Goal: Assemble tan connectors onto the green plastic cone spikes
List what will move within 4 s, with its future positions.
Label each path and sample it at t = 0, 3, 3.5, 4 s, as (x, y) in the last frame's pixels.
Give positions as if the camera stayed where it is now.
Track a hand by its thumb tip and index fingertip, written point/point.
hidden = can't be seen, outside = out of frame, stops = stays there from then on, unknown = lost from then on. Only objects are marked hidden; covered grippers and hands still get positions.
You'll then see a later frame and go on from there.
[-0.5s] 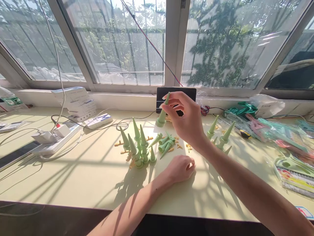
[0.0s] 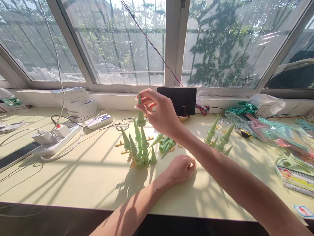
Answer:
green plastic cone spike: (141, 112) (154, 146) stops
right hand: (138, 104)/(134, 101) (153, 144)/(154, 142) (153, 148)/(155, 146) (163, 137)/(164, 137)

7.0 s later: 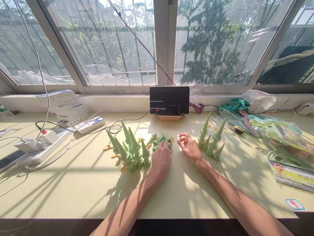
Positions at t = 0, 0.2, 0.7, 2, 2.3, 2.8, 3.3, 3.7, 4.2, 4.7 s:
green plastic cone spike: hidden hidden (168, 141) (171, 146) stops
left hand: (166, 149)/(167, 146) (167, 149)/(167, 146) (168, 144)/(166, 137) (175, 140)/(169, 139) (175, 142)/(170, 137) (176, 143)/(170, 136) (177, 143)/(171, 137) (177, 144)/(170, 137) (175, 143)/(170, 136) (174, 143)/(171, 136)

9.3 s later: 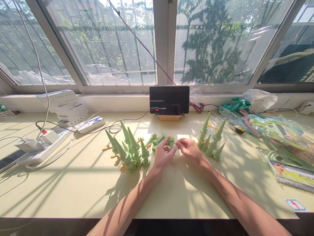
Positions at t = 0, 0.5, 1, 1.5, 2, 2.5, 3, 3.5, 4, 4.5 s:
right hand: (177, 142)/(177, 148) (176, 141)/(180, 149) (176, 141)/(180, 148) (176, 142)/(180, 149) (176, 142)/(179, 149) (176, 142)/(180, 150) (175, 141)/(181, 150) (178, 143)/(178, 149) (177, 141)/(184, 149) (178, 144)/(180, 150)

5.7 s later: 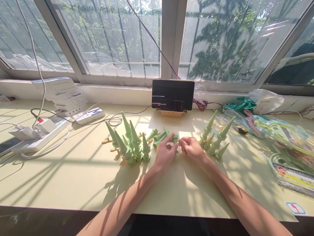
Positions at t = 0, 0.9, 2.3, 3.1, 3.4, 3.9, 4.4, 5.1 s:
tan connector: (179, 141) (177, 140) (177, 147) (177, 147) (177, 143) (177, 141) (176, 146) (176, 147)
left hand: (179, 143)/(175, 133) (177, 140)/(174, 133) (176, 142)/(177, 139) (176, 141)/(176, 138) (176, 140)/(174, 136) (175, 139)/(173, 135) (174, 144)/(174, 140) (172, 142)/(172, 137)
right hand: (177, 140)/(182, 148) (177, 139)/(181, 147) (176, 144)/(179, 151) (176, 143)/(180, 151) (176, 141)/(180, 150) (180, 134)/(180, 139) (183, 133)/(182, 137) (187, 137)/(183, 134)

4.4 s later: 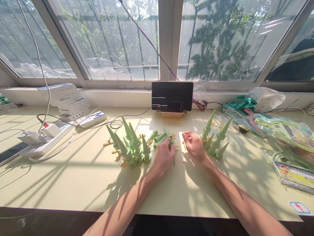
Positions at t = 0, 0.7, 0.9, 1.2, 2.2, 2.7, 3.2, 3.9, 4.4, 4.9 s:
tan connector: hidden (174, 136) (174, 136) (174, 136) (174, 136) (174, 136) (174, 135) (183, 141) (179, 139) (179, 140)
left hand: (174, 144)/(175, 140) (172, 143)/(173, 138) (171, 142)/(172, 137) (182, 151)/(184, 150) (190, 171)/(185, 176) (188, 170)/(185, 174) (190, 169)/(186, 175) (185, 155)/(186, 158) (179, 141)/(180, 144) (181, 142)/(182, 147)
right hand: (182, 134)/(182, 137) (187, 137)/(183, 135) (187, 138)/(183, 135) (188, 140)/(182, 134) (184, 138)/(179, 134) (176, 134)/(173, 132) (175, 134)/(176, 136) (182, 135)/(183, 138) (181, 137)/(181, 138) (181, 137)/(179, 139)

